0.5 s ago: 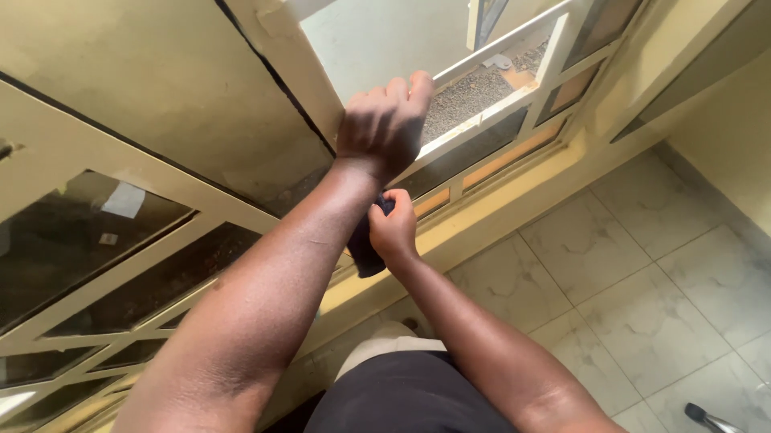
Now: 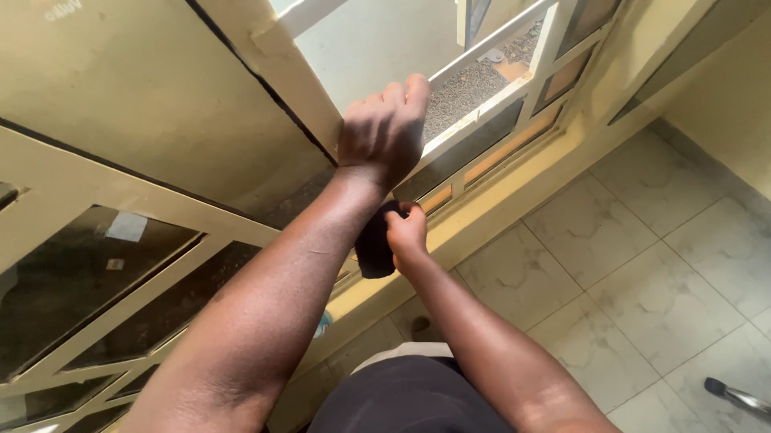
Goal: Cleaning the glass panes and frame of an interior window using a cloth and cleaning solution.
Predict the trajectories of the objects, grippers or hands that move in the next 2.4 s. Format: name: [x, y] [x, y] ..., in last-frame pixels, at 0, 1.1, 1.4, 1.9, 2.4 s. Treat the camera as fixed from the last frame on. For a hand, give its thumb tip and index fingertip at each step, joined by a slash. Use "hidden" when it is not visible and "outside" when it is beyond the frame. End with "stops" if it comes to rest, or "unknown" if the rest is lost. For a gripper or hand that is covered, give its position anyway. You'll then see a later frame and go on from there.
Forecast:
dark cleaning cloth: [376, 243] [382, 246] [391, 246] stops
left hand: [405, 103]/[408, 91] [418, 103]/[418, 97] [420, 97]/[420, 90] [421, 91]/[420, 93] [424, 87]/[423, 87]
right hand: [388, 212]/[393, 206] [394, 216]/[392, 212] [396, 220]/[396, 212] [394, 220]/[395, 214] [403, 215]/[398, 211]

